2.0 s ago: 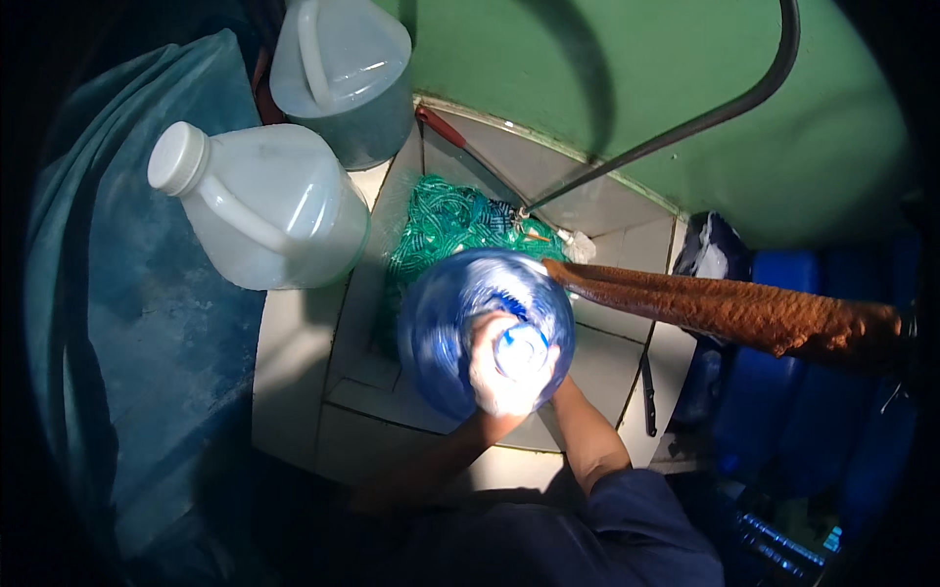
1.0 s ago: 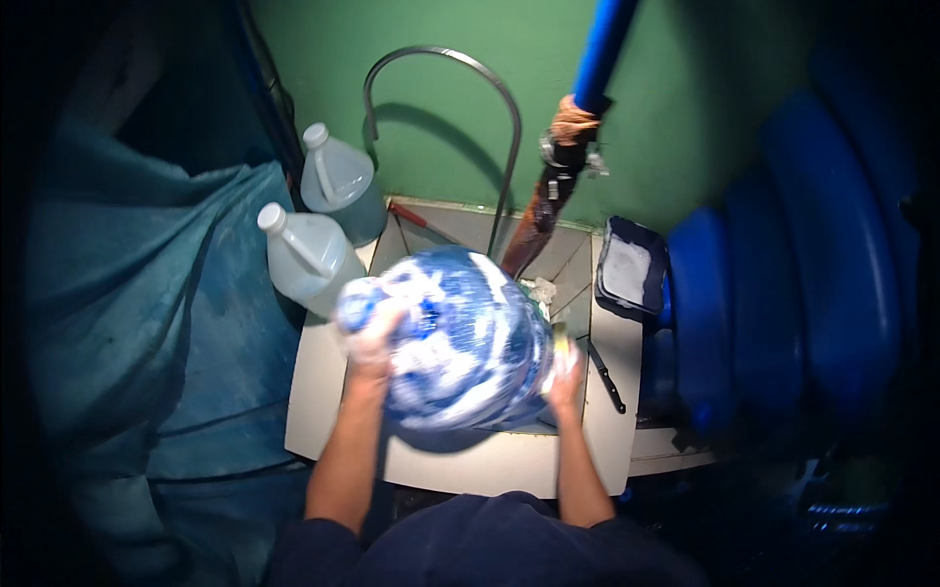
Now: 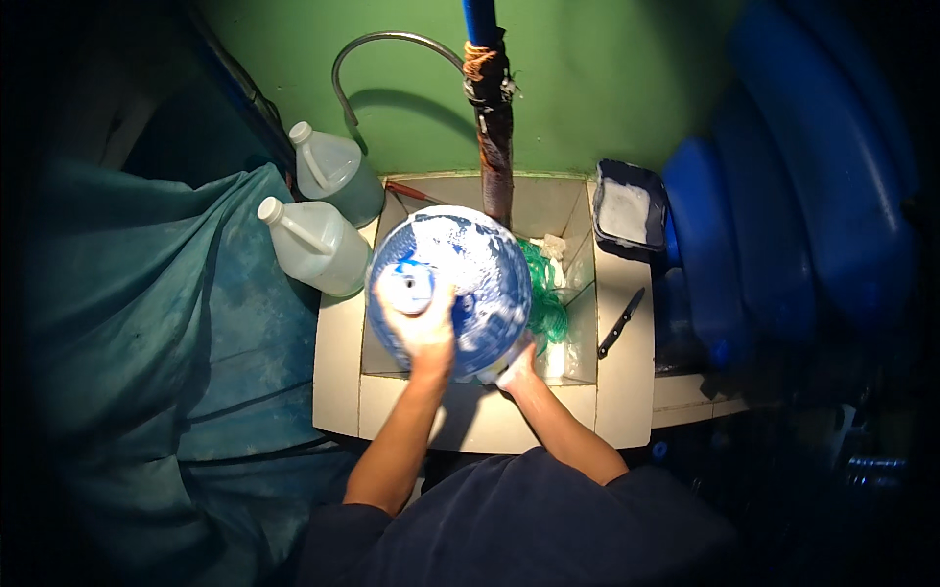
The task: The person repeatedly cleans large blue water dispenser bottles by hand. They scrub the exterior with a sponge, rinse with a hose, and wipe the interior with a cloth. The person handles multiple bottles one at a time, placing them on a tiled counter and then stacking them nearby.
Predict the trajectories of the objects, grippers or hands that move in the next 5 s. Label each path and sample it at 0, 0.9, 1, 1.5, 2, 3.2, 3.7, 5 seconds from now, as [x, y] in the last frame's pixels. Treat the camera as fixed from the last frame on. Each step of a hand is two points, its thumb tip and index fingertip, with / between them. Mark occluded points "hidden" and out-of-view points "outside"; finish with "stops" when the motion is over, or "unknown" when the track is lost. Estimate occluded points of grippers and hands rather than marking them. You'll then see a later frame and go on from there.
large blue water bottle: [449, 293] [470, 307] [470, 302] [470, 299] [473, 295] [490, 311] [494, 303] [484, 305]
yellow and green sponge: [496, 368] [625, 216] stops
black-handled knife: [621, 323] [621, 320] [623, 310] [617, 275] [628, 272] stops
blue hose with orange cloth sleeve: [496, 158] [496, 158] [496, 158] [496, 158] [488, 172] [465, 201] [545, 179] [485, 179]
left hand: [447, 283]/[401, 267] [481, 293]/[457, 280] [482, 290]/[460, 277] [486, 286]/[463, 272] [504, 266]/[478, 250] [430, 281]/[434, 277] [425, 287]/[442, 290] [501, 306]/[468, 263]
right hand: [528, 326]/[500, 321] [611, 325]/[629, 310] [614, 324]/[627, 307] [625, 291]/[630, 279] [468, 232]/[476, 230] [426, 280]/[414, 269] [535, 258]/[535, 251] [461, 272]/[476, 269]

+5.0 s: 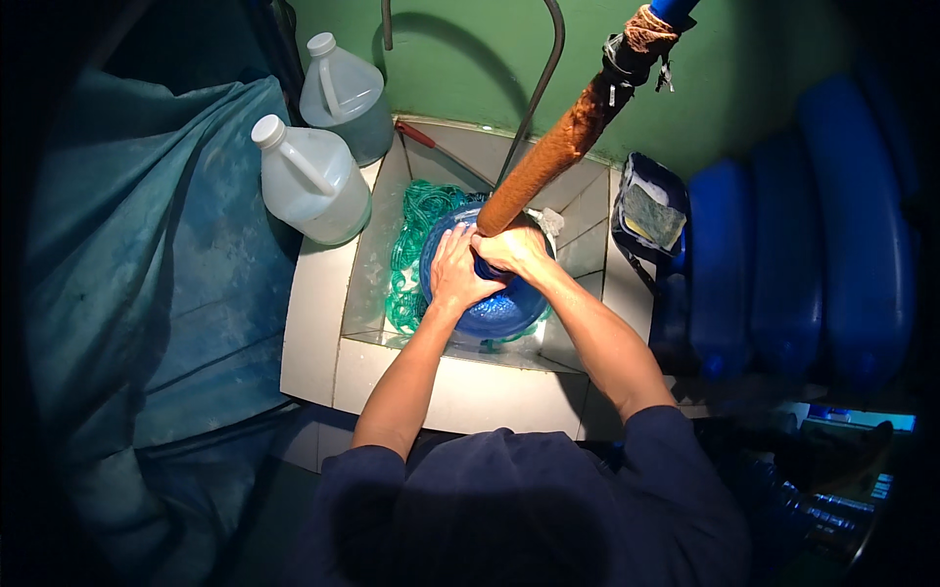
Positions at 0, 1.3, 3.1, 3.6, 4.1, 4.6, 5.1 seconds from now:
large blue water bottle: [488, 276] [492, 275] [501, 261] [494, 273] stops
blue hose with orange cloth sleeve: [558, 150] [571, 172] [587, 130] [571, 138] [567, 147] stops
left hand: [504, 280]/[477, 227] [517, 264]/[514, 218] [557, 170]/[542, 159] [534, 193]/[528, 168] [537, 202]/[524, 192] stops
right hand: [473, 237]/[486, 236] [491, 246]/[497, 234] [498, 172]/[513, 162] [503, 188]/[508, 185] [497, 209]/[503, 206] [512, 207]/[508, 206] [502, 206]/[511, 202]

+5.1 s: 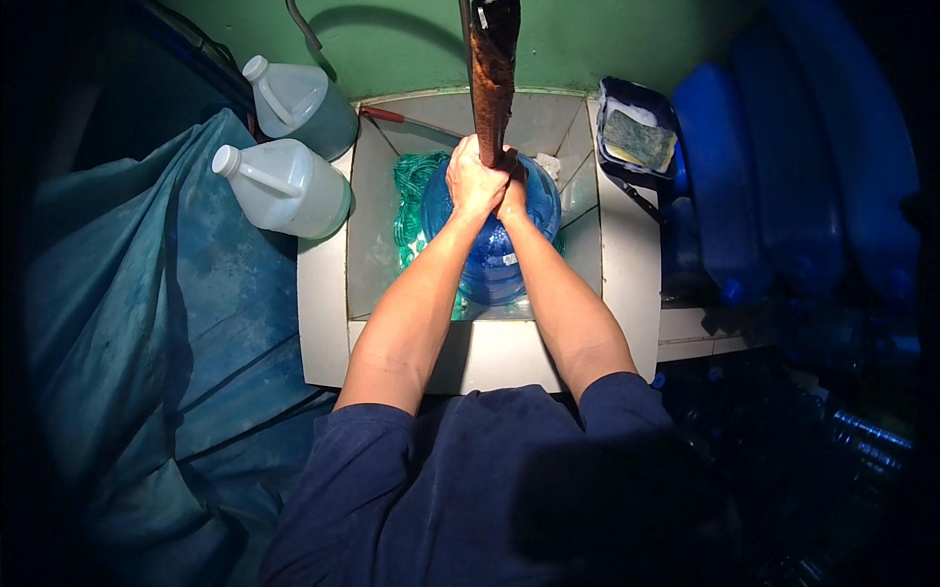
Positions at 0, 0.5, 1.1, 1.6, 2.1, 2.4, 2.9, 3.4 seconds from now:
large blue water bottle: [491, 227] [488, 224] [489, 224] [492, 226] [482, 210] [583, 259] [506, 220] [369, 193]
blue hose with orange cloth sleeve: [492, 85] [493, 88] [495, 88] [495, 87] [475, 58] stops
left hand: [511, 154]/[493, 146] [510, 147]/[492, 145] [514, 149]/[495, 147] [519, 159]/[500, 149] [434, 129]/[395, 108] [441, 234]/[452, 220] [355, 292]/[365, 214] [268, 424]/[192, 215]
right hand: [479, 162]/[489, 155] [480, 159]/[490, 153] [482, 159]/[493, 151] [488, 159]/[493, 152] [505, 177]/[523, 157] [805, 280]/[798, 242] [744, 248]/[717, 216] [576, 257]/[554, 222]

